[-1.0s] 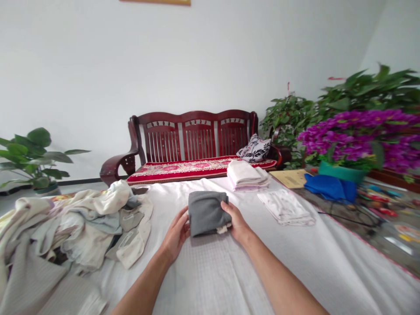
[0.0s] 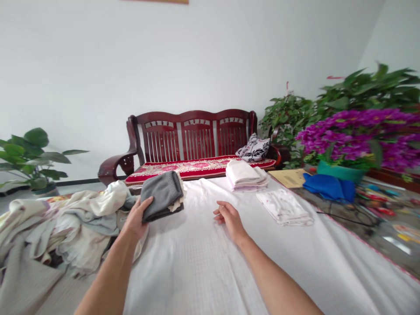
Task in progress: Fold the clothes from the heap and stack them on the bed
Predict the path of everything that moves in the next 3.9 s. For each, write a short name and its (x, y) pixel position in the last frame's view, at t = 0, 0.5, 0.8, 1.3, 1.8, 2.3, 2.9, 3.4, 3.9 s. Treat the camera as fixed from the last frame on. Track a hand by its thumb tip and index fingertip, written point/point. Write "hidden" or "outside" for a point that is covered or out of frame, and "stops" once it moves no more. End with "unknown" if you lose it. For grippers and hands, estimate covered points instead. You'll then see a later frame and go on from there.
dark gray pants with cream ruffled cuffs: (162, 195) (157, 202) (158, 202) (156, 205) (156, 205) (156, 205) (157, 204) (145, 203) (162, 187)
left hand: (155, 198)/(154, 194) (166, 205)/(164, 194) (165, 212)/(164, 199) (178, 236)/(183, 223) (176, 235)/(182, 224) (174, 232)/(179, 226) (173, 212)/(167, 194) (123, 190)/(123, 189) (154, 184)/(155, 177)
right hand: (219, 206)/(217, 203) (214, 213)/(212, 210) (214, 214)/(212, 211) (228, 217)/(219, 212) (224, 217)/(218, 212) (225, 217)/(219, 211) (224, 216)/(219, 211) (224, 216)/(219, 211) (198, 216)/(203, 192)

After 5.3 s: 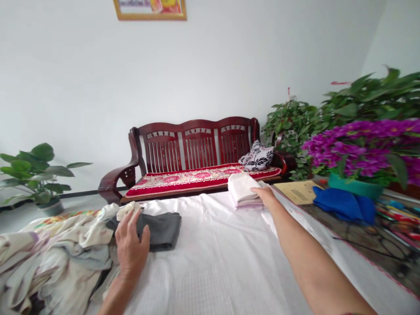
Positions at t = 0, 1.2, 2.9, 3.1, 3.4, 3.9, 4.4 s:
off-white ribbed pants: (244, 186) (214, 249) (196, 252) (197, 254) (197, 253) (188, 252) (190, 250)
left hand: (148, 224)/(140, 210) (170, 252)/(168, 236) (104, 274)/(109, 270) (116, 292)/(121, 280) (132, 287)/(141, 281) (95, 270)/(85, 270) (91, 260)/(92, 259)
right hand: (251, 186)/(254, 185) (245, 230)/(244, 229) (252, 229)/(250, 224) (252, 228)/(251, 222) (252, 229)/(251, 224) (253, 228)/(252, 223) (257, 224)/(255, 217)

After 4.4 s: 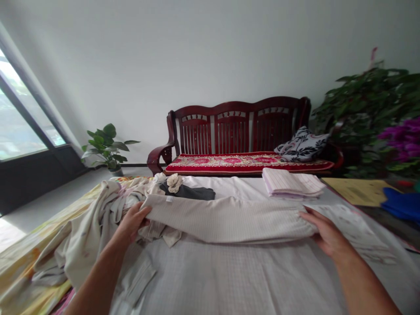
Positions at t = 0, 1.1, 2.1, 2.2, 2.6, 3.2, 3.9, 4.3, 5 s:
off-white ribbed pants: (226, 220) (224, 226) (251, 228) (254, 230) (263, 232) (262, 231) (274, 228) (287, 229) (285, 228)
left hand: (155, 208)/(154, 208) (157, 211)/(155, 207) (255, 207)/(252, 202) (247, 209)/(248, 206) (246, 230)/(246, 216) (240, 230)/(238, 213) (255, 209)/(251, 206) (283, 211)/(277, 204) unknown
right hand: (299, 214)/(295, 206) (298, 216)/(299, 209) (255, 209)/(250, 207) (259, 216)/(257, 208) (287, 213)/(287, 203) (281, 225)/(280, 211) (274, 209)/(259, 207) (287, 215)/(282, 206) (298, 223)/(302, 225)

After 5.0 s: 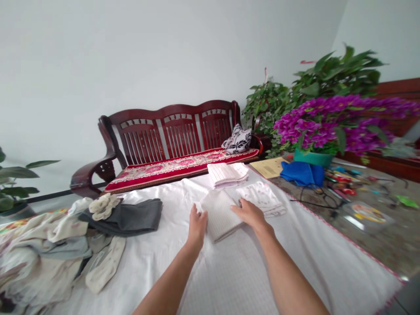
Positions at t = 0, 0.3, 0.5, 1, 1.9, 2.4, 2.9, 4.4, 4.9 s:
dark gray pants with cream ruffled cuffs: (125, 216) (125, 216) (125, 216) (125, 216) (125, 216) (125, 216) (125, 216) (177, 213) (184, 210)
off-white ribbed pants: (222, 214) (221, 213) (206, 206) (198, 212) (221, 168) stops
right hand: (232, 206)/(236, 206) (228, 206)/(232, 208) (219, 201)/(220, 204) (210, 202)/(208, 204) (227, 159)/(227, 161) (223, 158)/(223, 154) (200, 192)/(198, 188) (192, 213)/(187, 209) unknown

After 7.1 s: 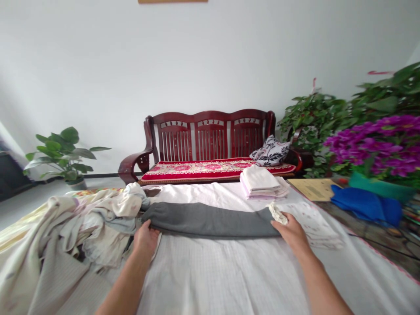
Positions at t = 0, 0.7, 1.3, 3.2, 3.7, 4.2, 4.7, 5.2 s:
dark gray pants with cream ruffled cuffs: (210, 220) (211, 222) (211, 222) (210, 221) (208, 221) (195, 219) (191, 220) (188, 220)
left hand: (151, 219)/(150, 211) (185, 231)/(183, 216) (183, 232)/(182, 218) (224, 223)/(222, 211) (229, 232)/(231, 219) (236, 250)/(235, 228) (198, 218)/(199, 209) unknown

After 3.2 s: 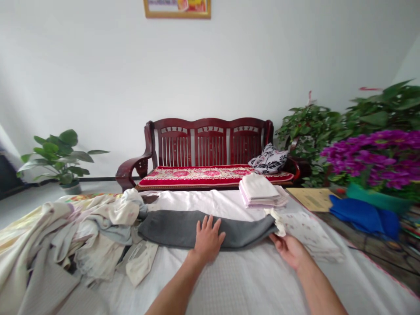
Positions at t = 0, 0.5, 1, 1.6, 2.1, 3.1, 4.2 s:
dark gray pants with cream ruffled cuffs: (209, 230) (206, 230) (193, 228) (189, 229) (186, 228) (189, 229) (211, 226)
left hand: (223, 232)/(221, 220) (227, 242)/(230, 229) (235, 262)/(235, 238) (197, 227)/(198, 218) unknown
right hand: (276, 224)/(275, 224) (262, 224)/(259, 224) (232, 222)/(227, 212) (224, 239)/(218, 226) (217, 246)/(213, 231) (212, 236)/(207, 231) (197, 252)/(199, 236)

